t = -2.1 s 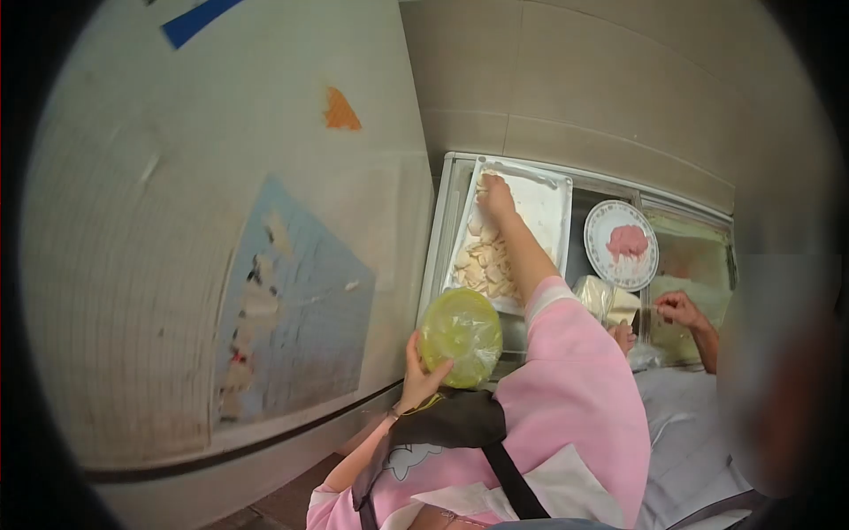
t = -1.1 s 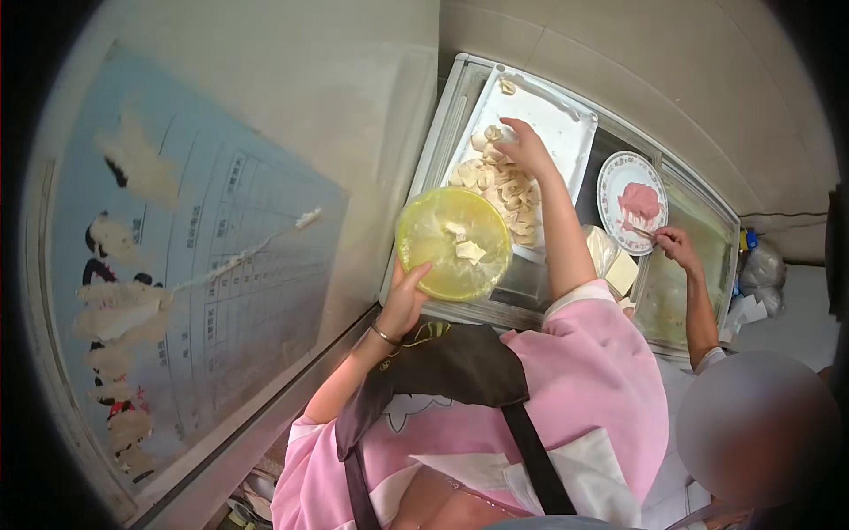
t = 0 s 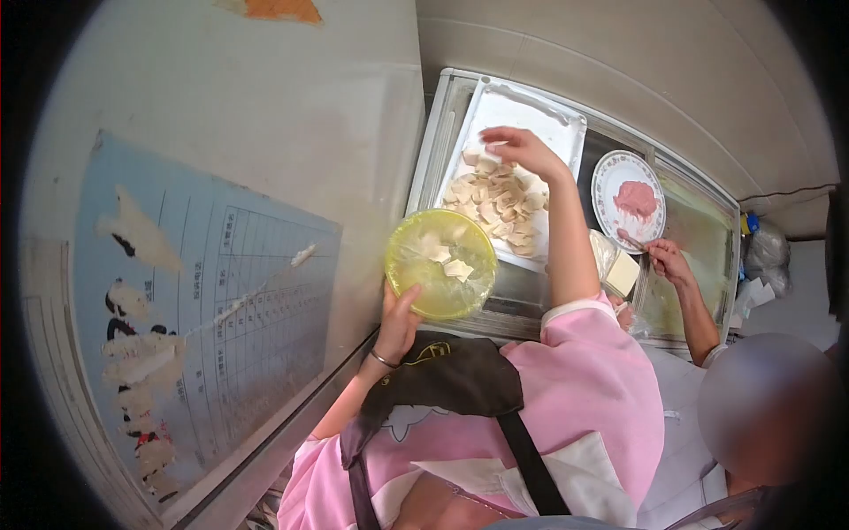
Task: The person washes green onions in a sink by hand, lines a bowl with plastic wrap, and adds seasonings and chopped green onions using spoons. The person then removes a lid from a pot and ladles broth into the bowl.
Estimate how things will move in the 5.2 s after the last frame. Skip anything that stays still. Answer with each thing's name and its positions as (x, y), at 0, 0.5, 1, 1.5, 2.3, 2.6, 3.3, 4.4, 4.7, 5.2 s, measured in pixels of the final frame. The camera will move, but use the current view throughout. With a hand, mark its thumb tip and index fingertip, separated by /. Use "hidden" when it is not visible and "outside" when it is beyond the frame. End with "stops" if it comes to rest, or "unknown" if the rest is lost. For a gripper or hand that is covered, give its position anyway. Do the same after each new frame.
yellow plastic bowl: (440, 264) (438, 266) (437, 267) (437, 268) (439, 267) (439, 268) (440, 269) (441, 270) (451, 293) (380, 453)
portion of wontons: (447, 260) (439, 262) (435, 259) (437, 264) (439, 265) (439, 264) (440, 264) (440, 267) (450, 287) (379, 452)
right hand: (492, 160)/(484, 147) (502, 165)/(494, 155) (490, 160)/(483, 151) (512, 178)/(505, 171) (504, 190)/(491, 177) (514, 202)/(508, 189) (505, 209)/(497, 196) (526, 211)/(513, 192) (577, 195)/(566, 171) outside

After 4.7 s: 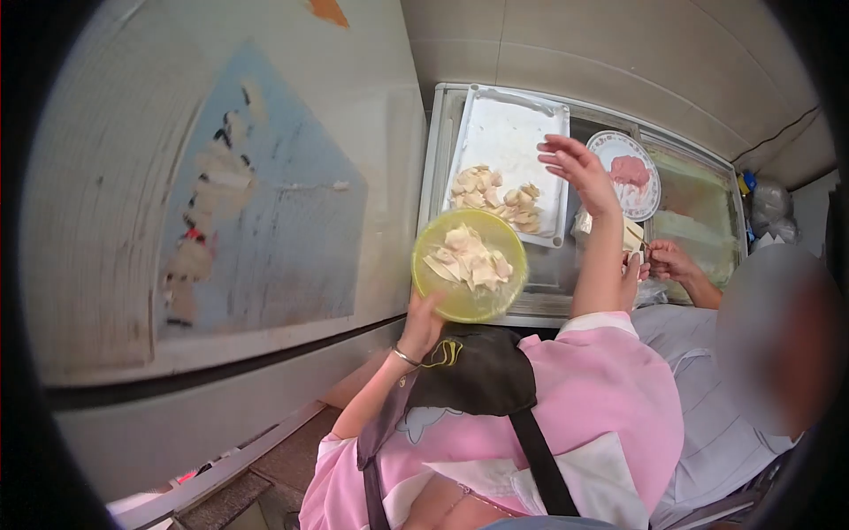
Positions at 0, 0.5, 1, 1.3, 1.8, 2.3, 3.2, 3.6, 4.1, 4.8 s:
yellow plastic bowl: (470, 265) (429, 408) outside outside outside outside outside outside outside hidden
portion of wontons: (468, 260) (418, 431) outside outside outside hidden hidden hidden hidden hidden
left hand: (439, 293)/(436, 272) (401, 464)/(385, 435) outside outside outside outside outside outside outside outside
right hand: (560, 155)/(548, 139) (446, 505)/(393, 499) outside outside outside outside outside (416, 525)/(404, 524) outside unknown

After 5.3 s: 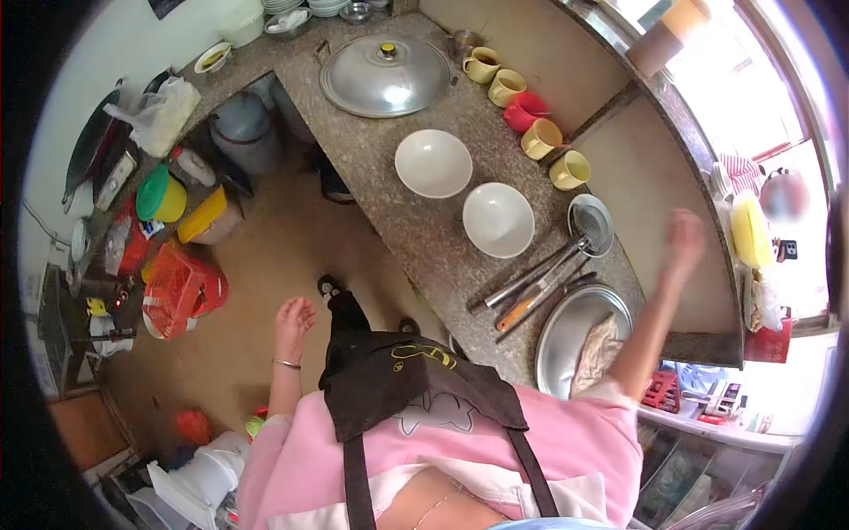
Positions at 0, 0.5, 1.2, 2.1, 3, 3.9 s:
white bowl: (499, 220) (500, 216) (439, 38) outside outside outside
clear plastic bag: hidden hidden hidden outside outside (357, 53)
left hand: (298, 300)/(301, 300) (211, 201)/(214, 203) (206, 90)/(207, 92) outside outside (322, 34)/(329, 35)
right hand: (683, 219)/(677, 211) (487, 232)/(473, 234) (414, 55)/(415, 60) outside (279, 7)/(275, 11) (367, 90)/(382, 94)

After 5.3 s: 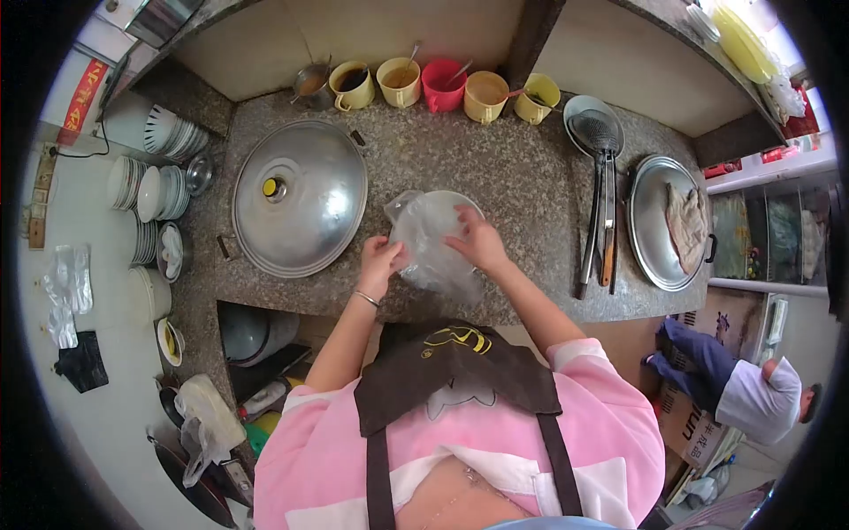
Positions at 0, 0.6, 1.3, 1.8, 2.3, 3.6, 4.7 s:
white bowl: (439, 236) (439, 238) (469, 255) (488, 263) stops
clear plastic bag: (432, 242) (439, 239) (469, 255) (487, 264) stops
yellow mug of paste: (486, 97) (486, 97) (486, 97) (486, 97) (487, 145) (468, 274) (486, 89)
red plastic spoon: (509, 95) (509, 95) (509, 95) (509, 95) (520, 143) (508, 285) (512, 91)
left hand: (397, 243)/(390, 241) (395, 252)/(398, 249) (423, 250)/(427, 215) (502, 127)/(488, 117) (473, 175)/(474, 183) (432, 320)/(428, 320) (527, 128)/(517, 118)
right hand: (453, 232)/(462, 216) (494, 241)/(493, 240) (530, 260)/(534, 251) (557, 288)/(559, 282) (544, 235)/(566, 208) (545, 319)/(529, 318) (580, 292)/(588, 281)

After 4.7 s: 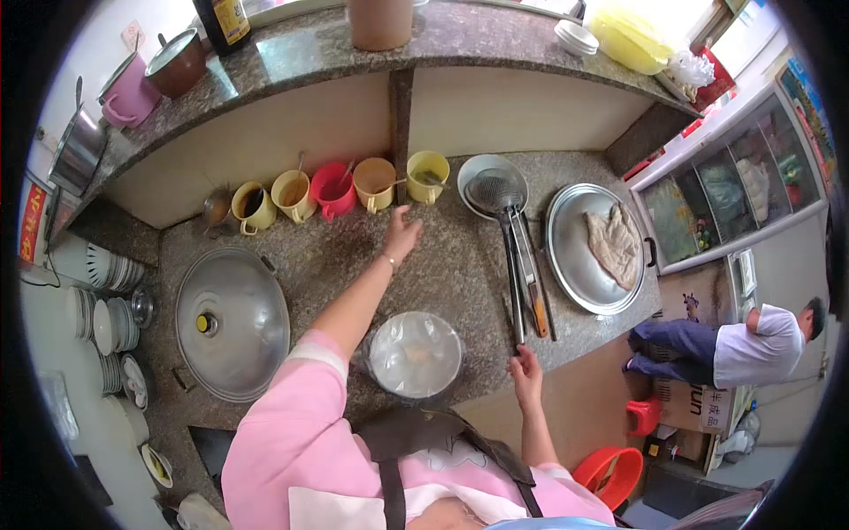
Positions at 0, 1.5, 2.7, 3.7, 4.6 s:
yellow mug of green onions: (427, 176) (408, 339) (423, 255) (427, 172) (427, 172)
small metal spoon: (435, 182) (439, 348) (432, 257) hidden hidden
red mug: (334, 189) (334, 189) (334, 189) (336, 301) (344, 387)
metal spoon: (345, 174) (345, 174) (345, 174) (353, 295) (442, 362)
left hand: (417, 219)/(406, 210) (382, 397)/(379, 390) (406, 277)/(406, 281) (318, 334)/(324, 333) (325, 415)/(330, 412)
right hand: (511, 360)/(517, 346) (468, 383)/(455, 380) (465, 330)/(468, 306) (394, 331)/(401, 305) (474, 411)/(468, 405)

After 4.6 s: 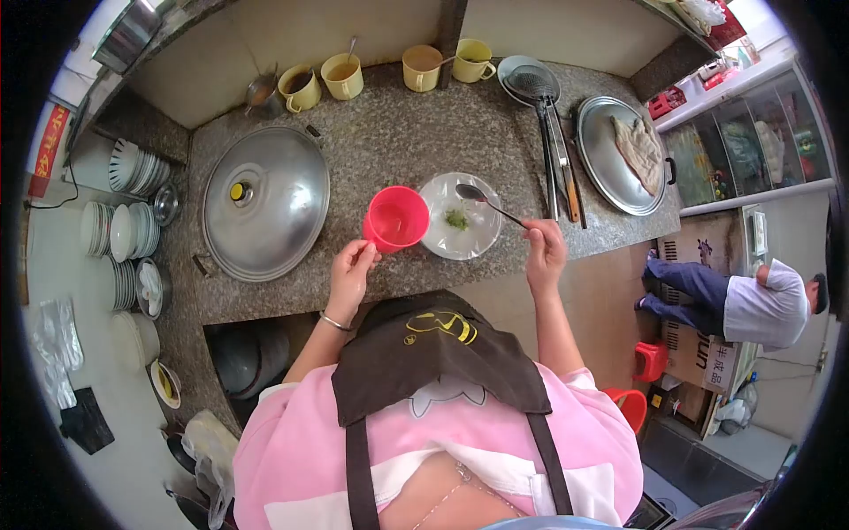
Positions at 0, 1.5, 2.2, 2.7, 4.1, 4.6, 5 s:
red mug: (395, 219) (379, 63) stops
metal spoon: (491, 205) (391, 53) stops
yellow mug of oil: (342, 76) (343, 87) (404, 206) (412, 229) (421, 223) (409, 206) (374, 130)
long metal spoon: (350, 50) (353, 63) (428, 198) (489, 211) (488, 209) (466, 189) (387, 131)
left hand: (372, 246)/(377, 247) (343, 100)/(348, 103) (381, 240)/(386, 241) (388, 261)/(392, 267) (397, 251)/(400, 255) (381, 232)/(385, 238) (352, 154)/(358, 159)
right hand: (533, 227)/(526, 223) (524, 200)/(526, 188) (455, 189)/(448, 191) (551, 229)/(540, 228) (552, 221)/(538, 220) (530, 207)/(520, 208) (462, 161)/(461, 137)

